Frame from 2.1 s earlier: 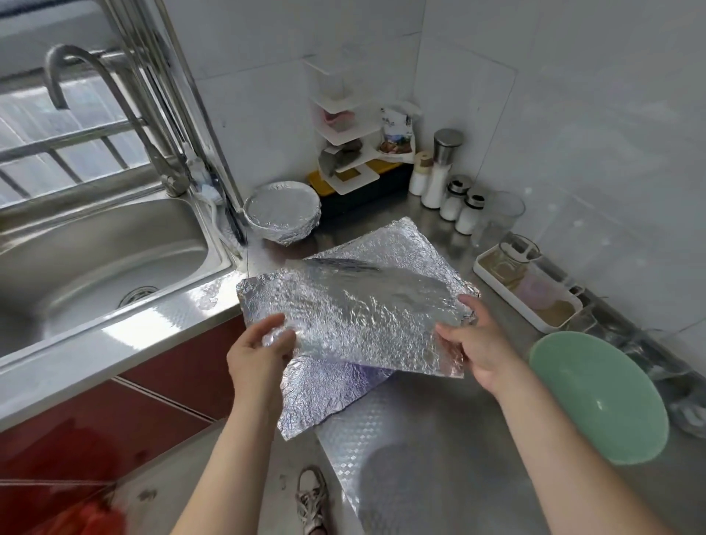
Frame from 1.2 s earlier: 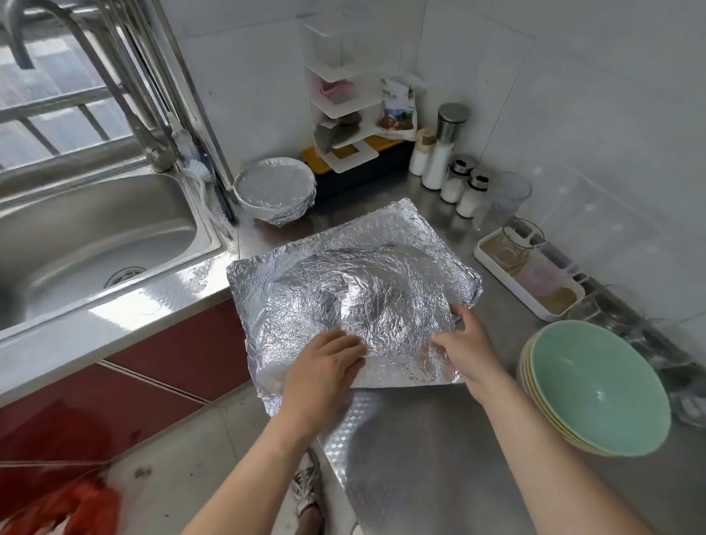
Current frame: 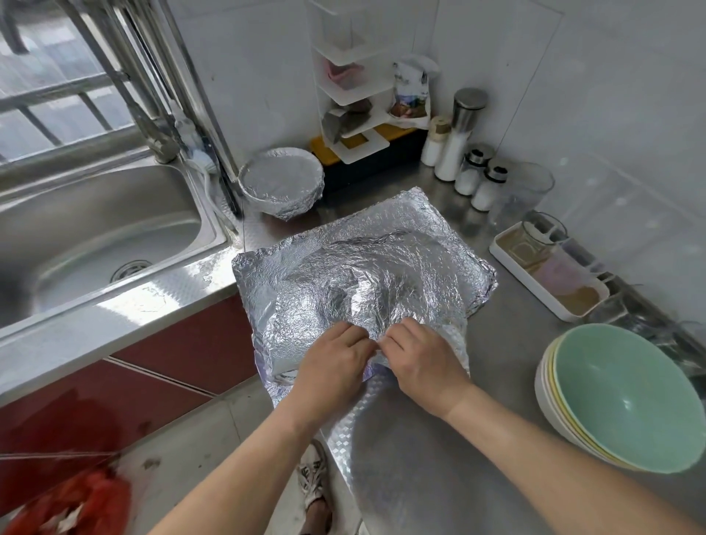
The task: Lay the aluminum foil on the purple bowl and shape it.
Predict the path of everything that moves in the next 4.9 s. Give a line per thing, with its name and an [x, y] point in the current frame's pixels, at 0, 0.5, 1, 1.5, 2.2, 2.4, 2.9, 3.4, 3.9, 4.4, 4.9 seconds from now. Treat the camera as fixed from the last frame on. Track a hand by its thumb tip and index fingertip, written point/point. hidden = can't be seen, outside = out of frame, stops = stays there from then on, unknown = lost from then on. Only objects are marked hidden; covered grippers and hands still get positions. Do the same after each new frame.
aluminum foil sheet: [370, 298] [389, 315] [382, 349] [377, 356] [377, 341] [380, 337] [382, 336] [390, 332] [395, 327] [406, 328] [407, 335]
left hand: [368, 368]/[373, 356] [389, 370]/[396, 374] [372, 405]/[367, 392] [379, 412]/[375, 409] [379, 409]/[385, 405] [369, 405]/[381, 403] [384, 401]/[379, 402] [349, 377]/[365, 374] [381, 399]/[378, 390] [353, 378]/[371, 376] [365, 391]/[369, 382]
right hand: [391, 344]/[389, 351] [421, 371]/[414, 375] [408, 406]/[420, 379] [454, 393]/[455, 384] [396, 403]/[399, 404] [393, 406]/[398, 402] [412, 404]/[412, 398] [395, 391]/[396, 394] [388, 399]/[391, 385] [400, 384]/[396, 392] [386, 388]/[384, 386]

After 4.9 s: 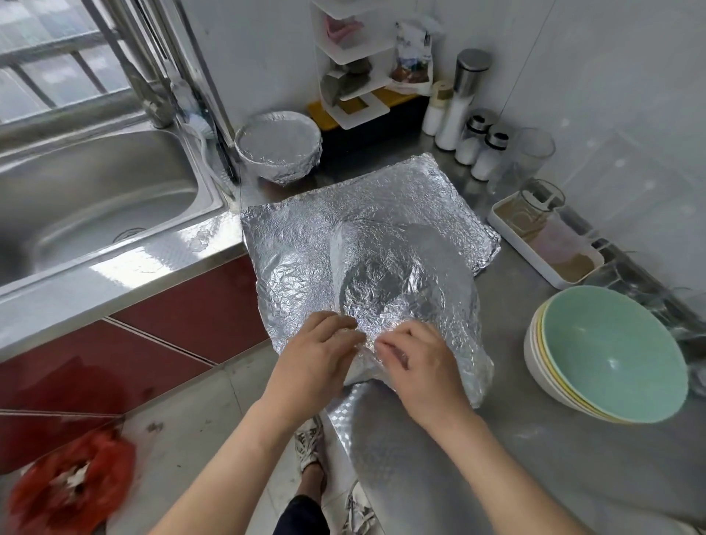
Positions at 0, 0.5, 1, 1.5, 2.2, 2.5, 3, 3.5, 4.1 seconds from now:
aluminum foil sheet: [399, 292] [407, 288] [411, 293] [403, 296] [409, 306] [402, 306] [404, 309] stops
left hand: [356, 345]/[361, 337] [372, 356]/[377, 356] [372, 333]/[370, 333] [367, 362]/[373, 355] [347, 332]/[362, 335] [344, 346]/[348, 341] [365, 364]/[368, 356] [355, 333]/[364, 344] [369, 362]/[370, 357]
right hand: [377, 342]/[376, 341] [384, 360]/[388, 360] [381, 347]/[380, 351] [385, 354]/[386, 351] [382, 349]/[380, 358] [355, 354]/[357, 348] [369, 366]/[371, 360] [376, 353]/[375, 357] [378, 372]/[378, 367]

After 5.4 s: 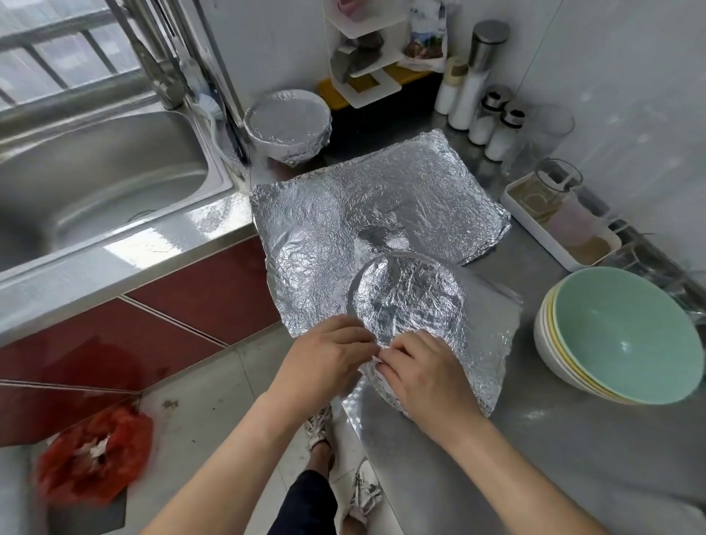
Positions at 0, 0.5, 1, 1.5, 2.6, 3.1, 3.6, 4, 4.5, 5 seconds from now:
aluminum foil sheet: [417, 307] [423, 308] [416, 309] [422, 298] [383, 283] [385, 280] [388, 289] [385, 290] [393, 285] [388, 293]
left hand: [369, 360]/[376, 351] [368, 344]/[373, 342] [392, 362]/[391, 357] [383, 317]/[390, 333] [343, 332]/[355, 326] [337, 314]/[353, 315] [312, 317]/[341, 304] [376, 350]/[376, 343] [367, 318]/[372, 324] [341, 339]/[358, 329]
right hand: [382, 361]/[385, 361] [387, 362]/[385, 361] [404, 359]/[406, 358] [418, 347]/[412, 347] [372, 337]/[374, 333] [390, 324]/[382, 329] [346, 340]/[351, 326] [384, 348]/[389, 339] [394, 330]/[393, 335] [365, 339]/[366, 332]

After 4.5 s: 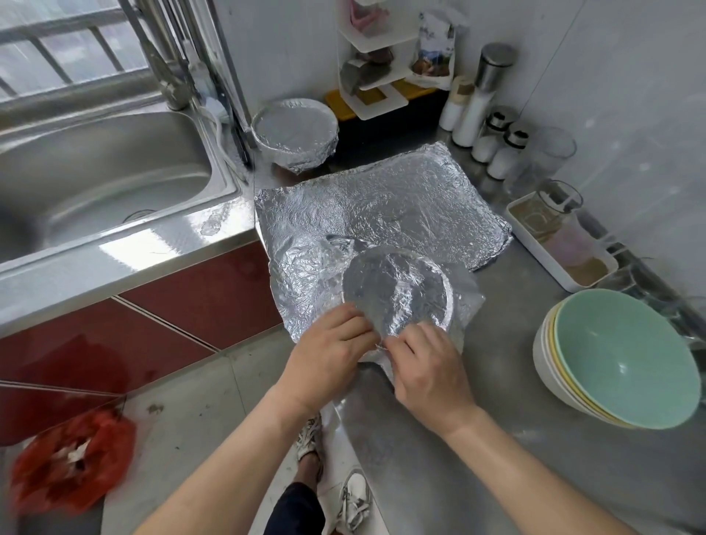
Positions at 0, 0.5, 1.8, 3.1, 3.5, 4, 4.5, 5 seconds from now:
aluminum foil sheet: [397, 298] [391, 306] [399, 313] [403, 309] [398, 320] stops
left hand: [370, 331]/[375, 337] [343, 350]/[360, 341] [355, 349]/[358, 347] [345, 340]/[371, 331] [398, 321]/[390, 277] [396, 359]/[392, 348] [387, 374]/[386, 373] [342, 352]/[358, 347]
right hand: [396, 344]/[395, 349] [367, 352]/[368, 344] [371, 361]/[370, 363] [365, 359]/[371, 357] [405, 327]/[413, 289] [397, 369]/[398, 351] [405, 372]/[404, 373] [357, 364]/[363, 356]

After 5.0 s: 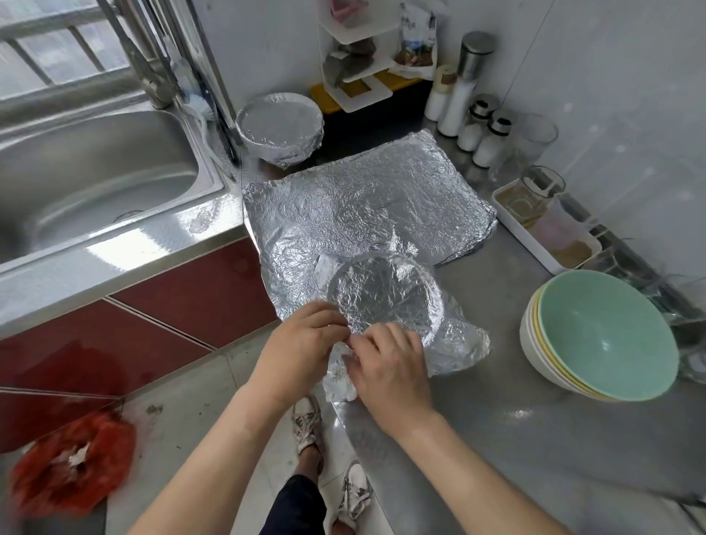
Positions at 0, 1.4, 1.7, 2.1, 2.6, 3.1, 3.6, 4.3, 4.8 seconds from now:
left hand: [333, 341]/[347, 336] [390, 328]/[391, 307] [414, 350]/[400, 311] [428, 335]/[414, 301] [431, 331]/[414, 335] [418, 346]/[413, 331] [419, 341]/[417, 331] [367, 270]/[351, 247] [363, 277]/[349, 252]
right hand: [347, 352]/[353, 344] [437, 288]/[436, 265] [430, 290]/[433, 266] [436, 335]/[438, 301] [433, 356]/[439, 317] [443, 324]/[434, 316] [433, 339]/[434, 303] [433, 307]/[440, 301] [449, 293]/[464, 287]

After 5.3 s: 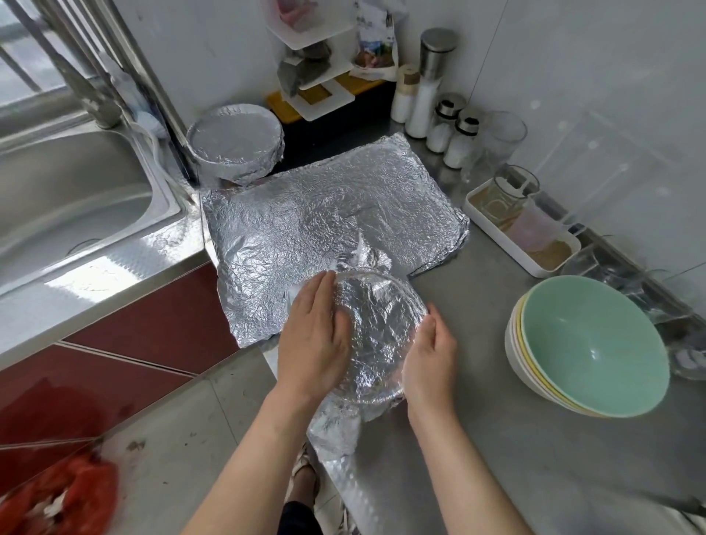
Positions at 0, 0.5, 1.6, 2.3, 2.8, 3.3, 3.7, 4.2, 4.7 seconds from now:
aluminum foil sheet: [370, 334] [364, 366] [360, 378] [360, 385] [362, 390] [373, 374] [373, 378] [373, 389] [381, 393]
left hand: [338, 301]/[327, 267] [340, 316]/[344, 286] [362, 299]/[364, 297] [357, 309]/[362, 288] [369, 312]/[372, 309] [346, 310]/[343, 287] [340, 318]/[346, 299] [346, 337]/[347, 306] [347, 344]/[355, 316]
right hand: [429, 316]/[429, 300] [427, 345]/[440, 322] [389, 312]/[385, 308] [372, 314]/[360, 298] [378, 314]/[367, 306] [422, 327]/[414, 317] [405, 314]/[387, 310] [419, 334]/[422, 316] [390, 324]/[388, 311]

